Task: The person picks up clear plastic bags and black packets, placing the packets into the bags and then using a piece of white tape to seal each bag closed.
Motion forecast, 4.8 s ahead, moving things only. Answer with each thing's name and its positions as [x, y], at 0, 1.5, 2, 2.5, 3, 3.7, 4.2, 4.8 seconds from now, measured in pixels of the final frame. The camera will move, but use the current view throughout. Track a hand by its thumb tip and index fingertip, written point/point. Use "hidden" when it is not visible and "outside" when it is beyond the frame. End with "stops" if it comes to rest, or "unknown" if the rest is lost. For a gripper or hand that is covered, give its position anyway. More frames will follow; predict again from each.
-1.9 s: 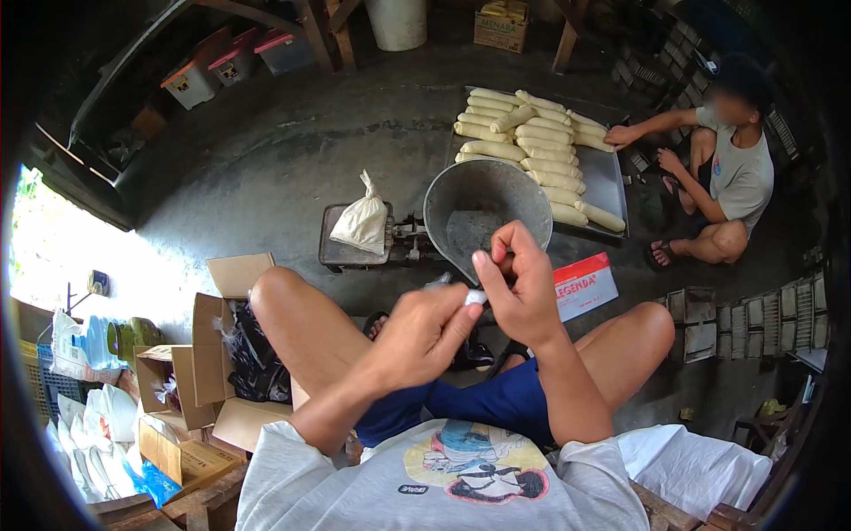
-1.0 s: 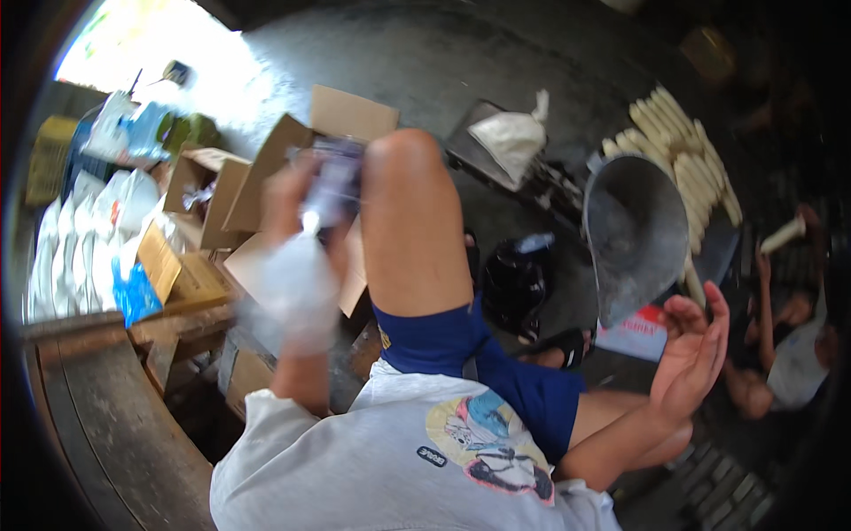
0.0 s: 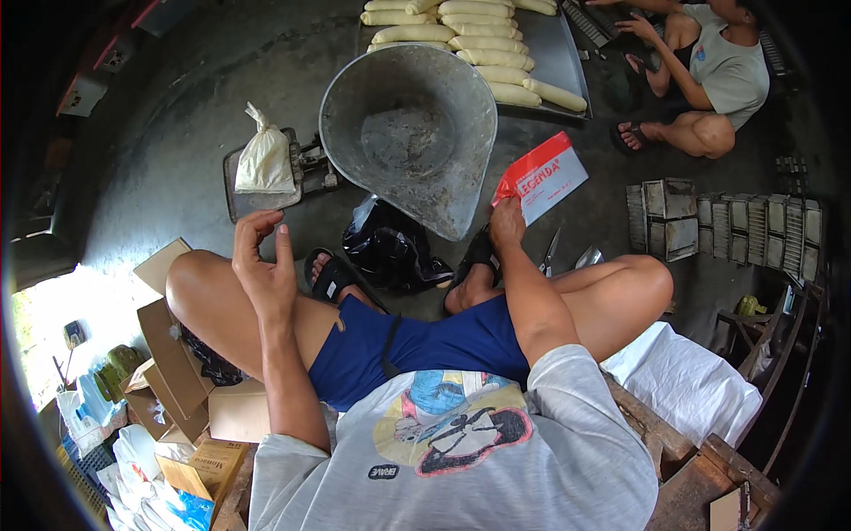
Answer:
small clear plastic bag for dark filling: hidden [340, 293] [344, 341] [268, 270] [263, 393] [330, 252] [313, 425] [318, 242]
left hand: [282, 227]/[279, 218] [420, 288]/[396, 275] [336, 340]/[345, 344] [296, 278]/[289, 290] [277, 310]/[316, 356] [315, 235]/[298, 238] [284, 310]/[315, 351] [306, 242]/[279, 228]
right hand: [501, 209]/[507, 204] [410, 278]/[431, 266] [394, 297]/[422, 293] [397, 246]/[405, 240] [458, 287]/[441, 315] [437, 208]/[447, 199] [459, 290]/[421, 294] [431, 200]/[446, 176]

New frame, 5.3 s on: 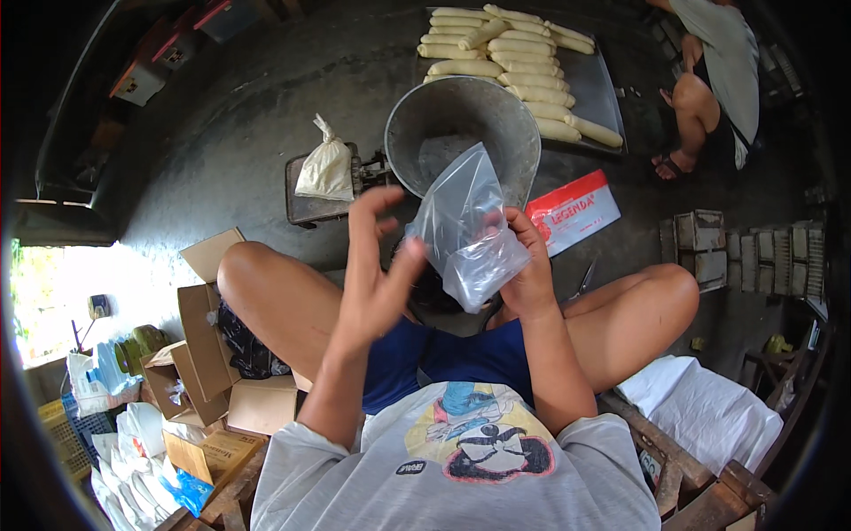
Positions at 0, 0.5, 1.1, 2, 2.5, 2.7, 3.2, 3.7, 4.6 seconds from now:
small clear plastic bag for dark filling: [468, 228] [508, 227] [485, 203] stops
large black packet of paste: [433, 289] [433, 289] [431, 265] [558, 348] [456, 331] [425, 338] [462, 346] [527, 367] [586, 355]
left hand: [423, 244]/[398, 200] [508, 177]/[496, 183] [409, 245]/[399, 238] [514, 404]/[551, 343] [456, 388]/[461, 368] [431, 390]/[438, 365] [486, 458]/[519, 392] [525, 434]/[517, 388] [488, 475]/[530, 365]
right hand: [492, 234]/[491, 218] [523, 256]/[511, 234] [448, 277]/[461, 258] [594, 357]/[634, 325] [499, 376]/[493, 272] [469, 419]/[451, 319] [522, 418]/[474, 288] [487, 398]/[418, 299] [518, 382]/[525, 295]

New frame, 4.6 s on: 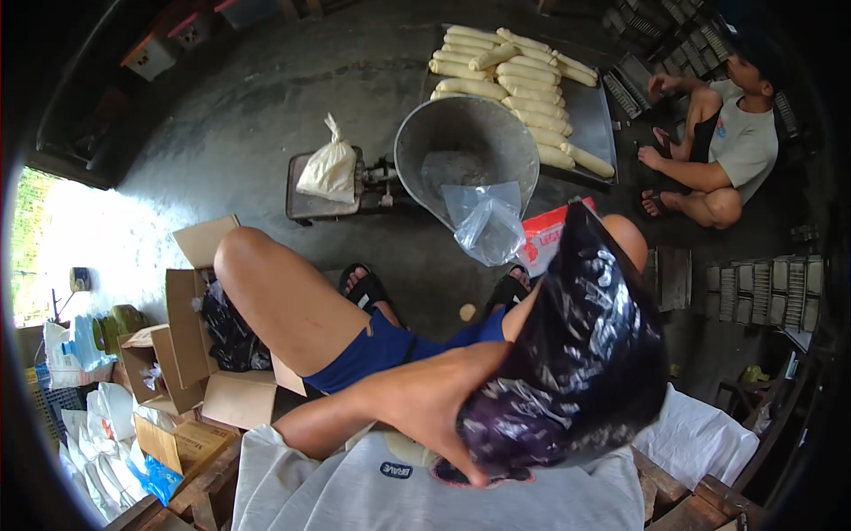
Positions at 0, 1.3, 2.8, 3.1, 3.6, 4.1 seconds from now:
large black packet of paste: [574, 358] [519, 332] [523, 325] stops
left hand: [481, 469]/[522, 366] [521, 330]/[528, 299] [527, 293]/[536, 276] [534, 294]/[539, 277] [517, 295]/[537, 276] [530, 288]/[539, 277]
right hand: [508, 384]/[518, 304] [501, 362]/[509, 315] [512, 325]/[511, 322] [518, 306]/[522, 287] [512, 318]/[510, 298] [518, 317]/[510, 305]

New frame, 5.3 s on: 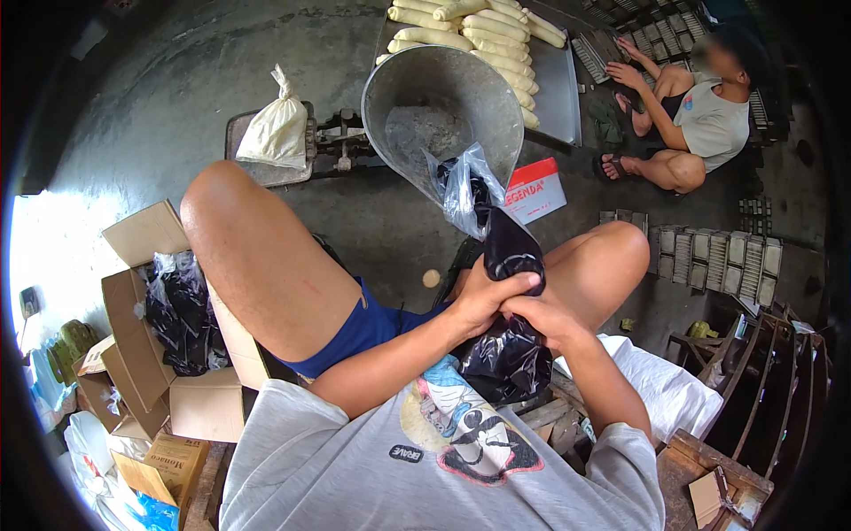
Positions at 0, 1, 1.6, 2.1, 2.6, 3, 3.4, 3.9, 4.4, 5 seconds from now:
large black packet of paste: [509, 308] [523, 327] [521, 318] [519, 318] [518, 317] [518, 313] [515, 319] [528, 321] [424, 257] [491, 318]
left hand: [534, 278]/[527, 253] [525, 307]/[515, 255] [536, 298]/[520, 251] [534, 289]/[517, 253] [533, 286]/[519, 253] [528, 279]/[515, 254] [517, 343]/[489, 257] [427, 310]/[393, 243] [382, 259]/[364, 236] [370, 226]/[357, 214]
right hand: [503, 306]/[498, 295] [490, 312]/[498, 265] [487, 309]/[491, 276] [489, 308]/[484, 281] [487, 304]/[485, 278] [483, 302]/[483, 272] [456, 364]/[471, 277] [393, 311]/[378, 268] [398, 254]/[411, 229] [462, 267]/[456, 256]

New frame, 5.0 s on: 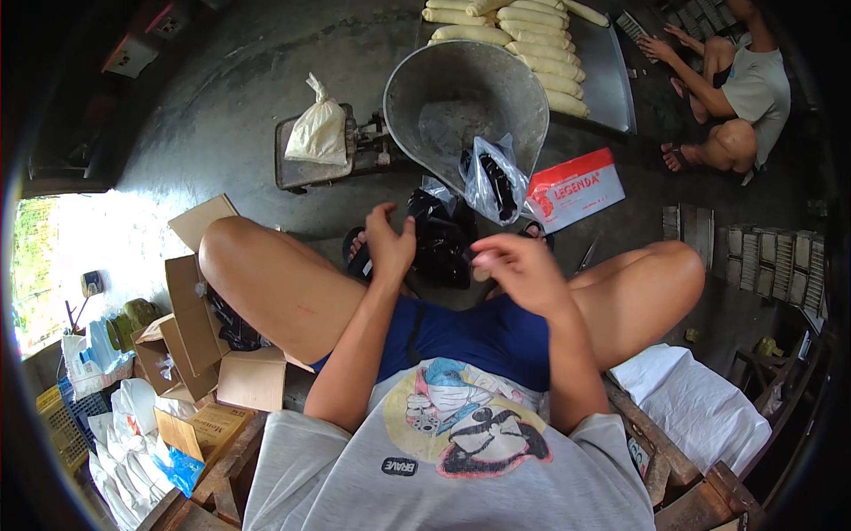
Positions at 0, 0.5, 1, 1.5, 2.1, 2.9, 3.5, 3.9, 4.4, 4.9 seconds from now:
small clear plastic bag for dark filling: [493, 179] [496, 179] [490, 184] [479, 122] [485, 114] [516, 113] [427, 240] [553, 253] [595, 307] [685, 377]
left hand: [411, 218]/[399, 206] [472, 181]/[466, 170] [459, 206]/[451, 197] [468, 89]/[447, 84] [435, 66]/[414, 70] [429, 61]/[398, 46] [473, 280]/[478, 241] [514, 347]/[530, 317] [526, 362]/[550, 318] [530, 433]/[572, 413]
right hand: [489, 255]/[486, 244] [522, 174]/[513, 166] [537, 222]/[544, 217] [520, 128]/[531, 100] [545, 99]/[547, 75] [597, 162]/[600, 87] [383, 341]/[384, 284] [462, 307]/[476, 325] [538, 375]/[508, 339] [762, 394]/[653, 448]

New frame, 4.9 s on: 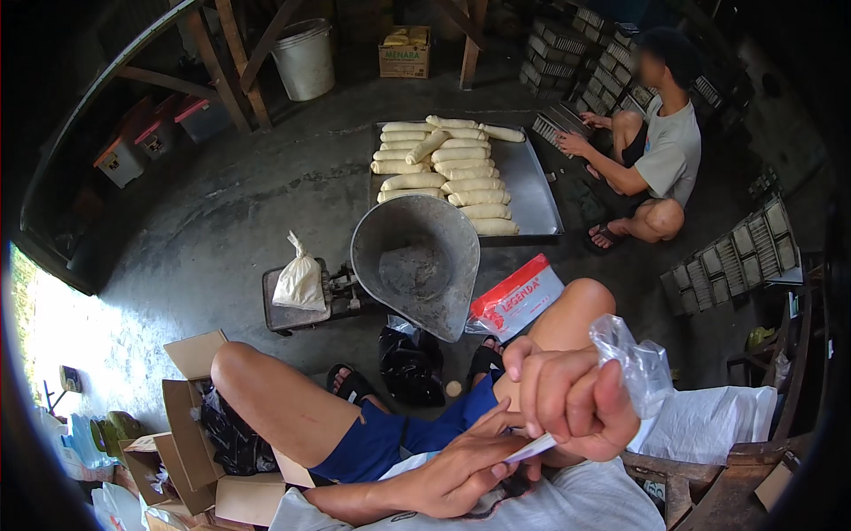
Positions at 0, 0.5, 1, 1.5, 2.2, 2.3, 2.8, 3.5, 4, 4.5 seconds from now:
small clear plastic bag for dark filling: [605, 388] [557, 416] [417, 356] [474, 300] [345, 246] [535, 401] [419, 335] [351, 307] [375, 323] [379, 317]
left hand: [505, 468]/[536, 448] [477, 448]/[505, 419] [472, 393]/[472, 384] [424, 374]/[425, 373] [400, 371]/[404, 372] [421, 389]/[415, 384] [391, 357]/[399, 347] [337, 295]/[325, 287] [372, 328]/[351, 307] [360, 324]/[343, 308]
right hand: [620, 357]/[585, 432] [487, 469]/[481, 448] [387, 387]/[388, 376] [429, 365]/[433, 354] [429, 342]/[427, 357] [433, 334]/[439, 349] [356, 301]/[350, 297] [360, 309]/[348, 280] [380, 310]/[373, 255] [373, 300]/[400, 298]

